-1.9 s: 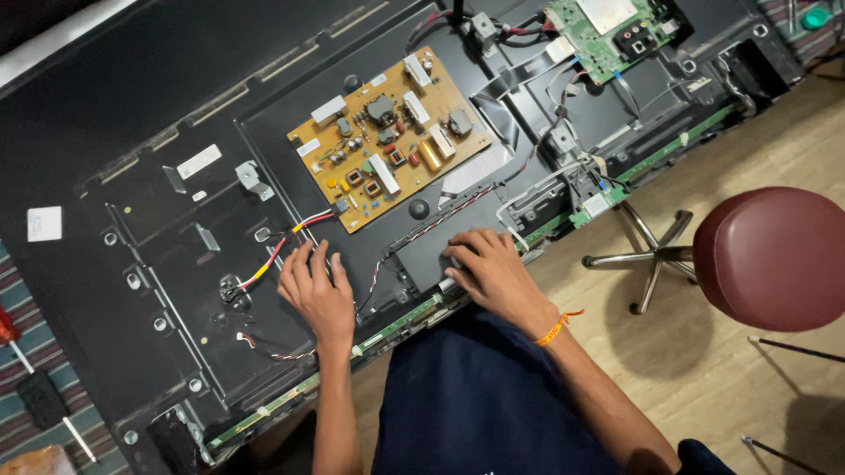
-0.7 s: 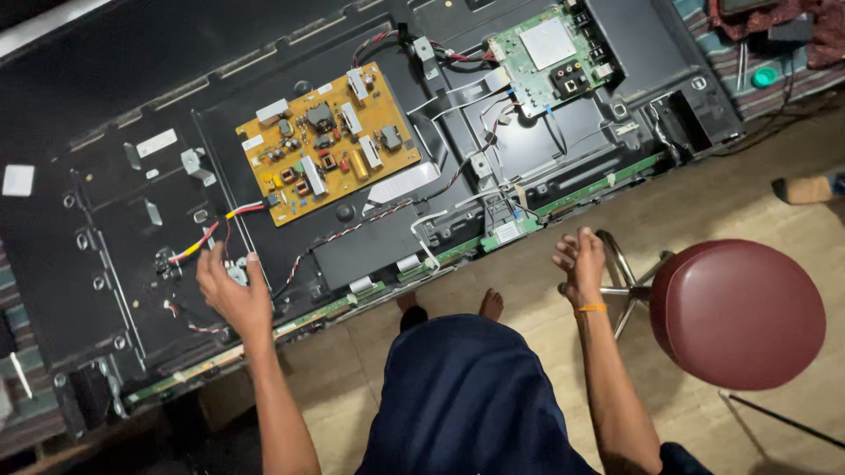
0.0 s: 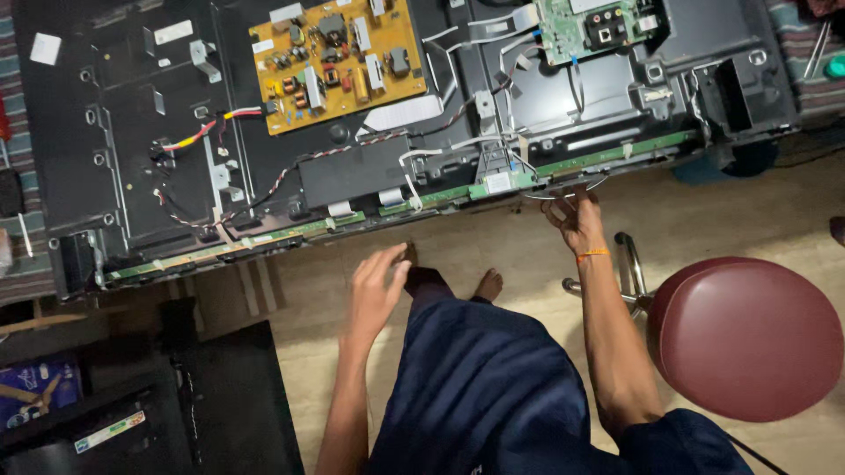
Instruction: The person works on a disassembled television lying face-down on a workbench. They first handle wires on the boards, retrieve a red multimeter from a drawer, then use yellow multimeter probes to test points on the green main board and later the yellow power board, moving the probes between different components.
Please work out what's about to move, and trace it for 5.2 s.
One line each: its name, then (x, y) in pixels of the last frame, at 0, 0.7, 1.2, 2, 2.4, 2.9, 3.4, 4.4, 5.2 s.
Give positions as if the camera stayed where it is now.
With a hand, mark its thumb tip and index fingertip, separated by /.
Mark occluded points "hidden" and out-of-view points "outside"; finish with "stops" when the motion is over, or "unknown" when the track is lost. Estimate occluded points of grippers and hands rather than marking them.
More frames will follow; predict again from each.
wooden drawer with pink lining: (568, 187) (588, 221) (594, 249) (605, 266) (602, 261) (603, 241) (611, 211) hidden hidden
red multimeter: hidden hidden hidden (557, 186) (564, 188) (579, 247) (495, 222) (275, 177) outside
left hand: (406, 266)/(402, 246) (472, 289)/(452, 259) (487, 349)/(458, 301) (508, 397)/(483, 340) (511, 395)/(480, 339) (496, 323)/(473, 275) (447, 245)/(449, 205) (222, 200)/(260, 185) outside
right hand: (575, 158)/(570, 160) (579, 273)/(584, 269) (534, 242)/(531, 231) (528, 197)/(577, 152) (531, 196)/(567, 170) (574, 291)/(587, 246) (517, 273)/(514, 218) (483, 262)/(488, 255) (816, 350)/(813, 351)

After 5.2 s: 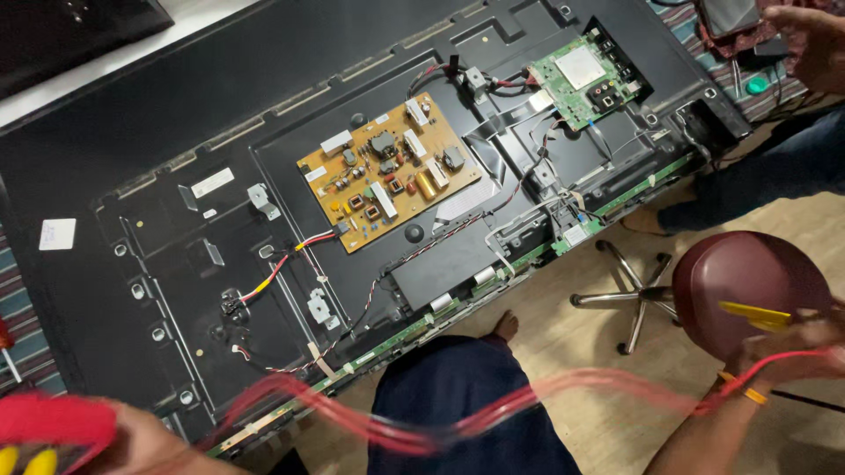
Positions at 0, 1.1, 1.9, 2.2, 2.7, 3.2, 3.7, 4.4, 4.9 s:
red multimeter: (50, 433) (551, 268) (499, 282) (501, 268) (466, 226) (453, 131) (438, 153) stops
yellow probe with red lead: hidden hidden hidden hidden hidden (758, 178) (706, 160) (703, 140) (701, 141)
yellow probe with black lead: hidden hidden hidden hidden hidden (702, 183) (662, 171) (652, 152) (652, 154)
left hand: outside (524, 328)/(526, 284) (483, 338)/(472, 303) (436, 273)/(417, 272) (464, 233)/(472, 230) (454, 130)/(451, 132) (438, 162)/(425, 165) (457, 169)/(444, 157) (453, 173)/(457, 164)
right hand: (835, 296)/(830, 298) (601, 290)/(535, 254) (522, 316)/(495, 260) (490, 316)/(524, 229) (576, 279)/(592, 228) (832, 188)/(791, 171) (752, 143)/(721, 141) (765, 129)/(700, 96) (755, 127)/(692, 100)

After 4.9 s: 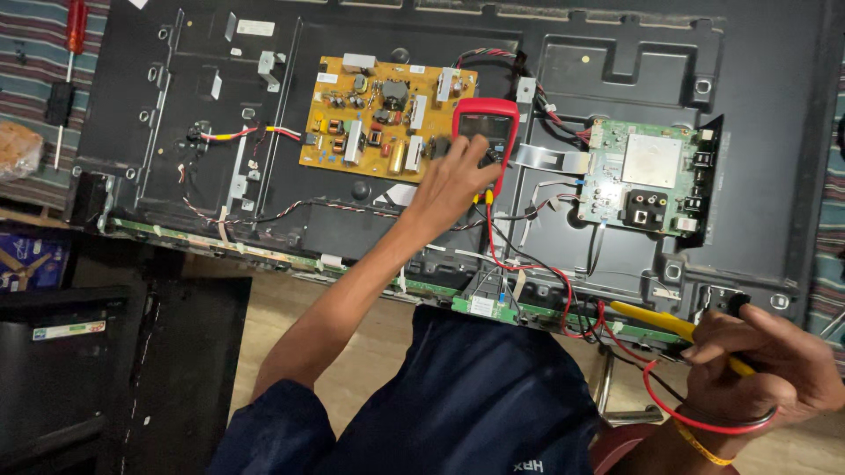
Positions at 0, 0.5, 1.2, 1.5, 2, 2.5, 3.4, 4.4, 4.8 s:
yellow probe with red lead: (720, 354) (704, 342) (696, 339) (693, 340) (663, 342) (695, 362) (838, 361) (614, 296) (651, 281)
yellow probe with black lead: (657, 319) (649, 315) (645, 317) (640, 318) (626, 324) (588, 325) (403, 212) (493, 233) (520, 241)
left hand: (481, 179)/(489, 174) (491, 160)/(475, 158) (467, 169)/(482, 150) (451, 141)/(448, 133) (477, 159)/(480, 147) (605, 347)/(617, 323) (420, 195)/(426, 183) (521, 231)/(522, 220) (542, 240)/(541, 226)
right hand: (785, 395)/(762, 306) (744, 371)/(727, 292) (741, 375)/(718, 299) (738, 378)/(719, 296) (689, 358)/(678, 307) (722, 455)/(720, 340) (825, 357)/(830, 339) (599, 280)/(607, 260) (640, 263)/(645, 246)

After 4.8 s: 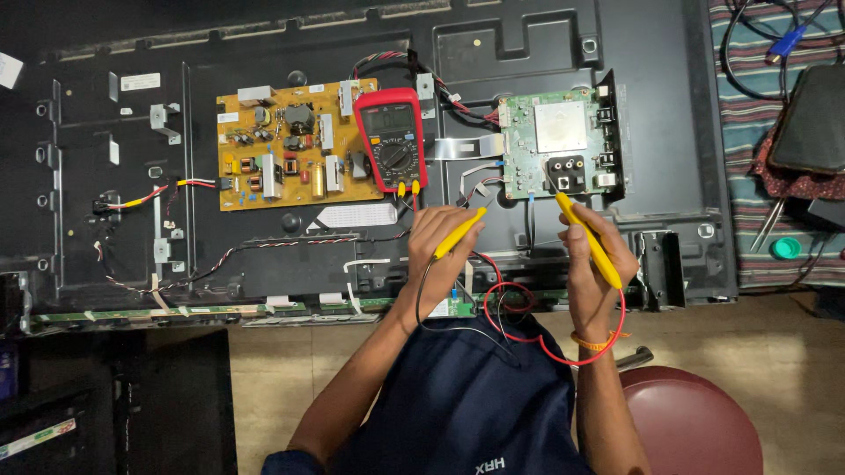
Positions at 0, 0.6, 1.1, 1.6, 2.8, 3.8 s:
yellow probe with red lead: (589, 240) (591, 240) (561, 204) (534, 198) (542, 198) (541, 199)
yellow probe with black lead: (459, 232) (468, 229) (467, 235) (467, 243) (465, 249) (463, 250)
left hand: (481, 227)/(476, 213) (489, 224)/(485, 212) (489, 229)/(485, 216) (487, 238)/(482, 224) stops
right hand: (574, 226)/(576, 208) (577, 223)/(579, 206) (542, 179)/(552, 174) (517, 175)/(526, 172) (524, 176)/(532, 173) (524, 175)/(533, 169)

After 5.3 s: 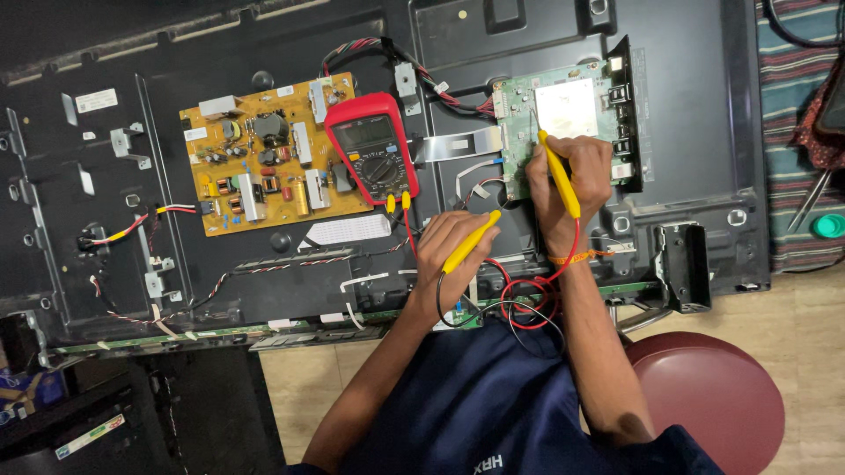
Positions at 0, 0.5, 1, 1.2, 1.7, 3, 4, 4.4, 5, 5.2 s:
yellow probe with red lead: (560, 174) (556, 173) (555, 172) (554, 169) (553, 167) (617, 115) (606, 113) (590, 112) (601, 109) (599, 109)
right hand: (540, 147)/(550, 145) (537, 147)/(548, 142) (537, 146)/(547, 143) (538, 143)/(548, 138) (533, 143)/(545, 137) (563, 103)/(566, 103) (552, 97)/(554, 93) (542, 99)/(546, 96) (553, 92)/(555, 88) (553, 94)/(557, 91)

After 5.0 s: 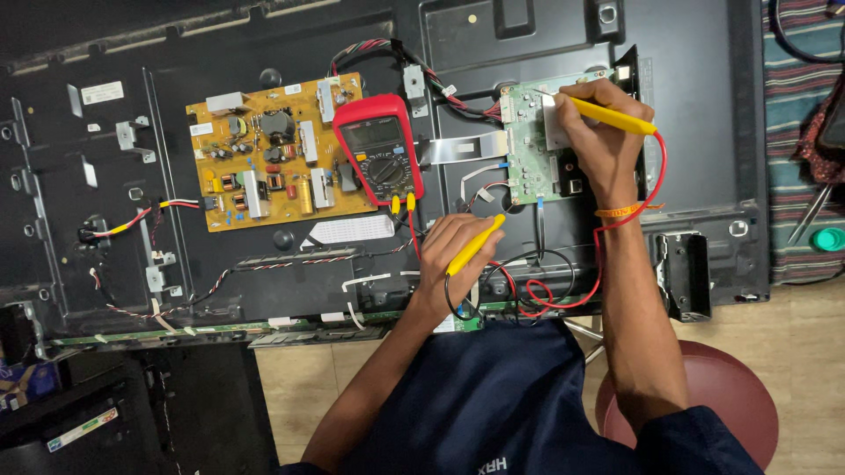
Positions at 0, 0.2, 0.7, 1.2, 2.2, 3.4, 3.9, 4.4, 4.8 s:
yellow probe with red lead: (609, 115) (607, 115) (604, 117) (621, 132) (554, 222) (558, 219) (567, 232) (564, 228) (573, 231)
right hand: (561, 97)/(563, 93) (561, 99)/(564, 96) (556, 103)/(559, 97) (575, 108)/(573, 104) (533, 182)/(540, 174) (535, 179)/(543, 173) (540, 187)/(550, 183) (540, 186)/(548, 181) (552, 185)/(561, 183)

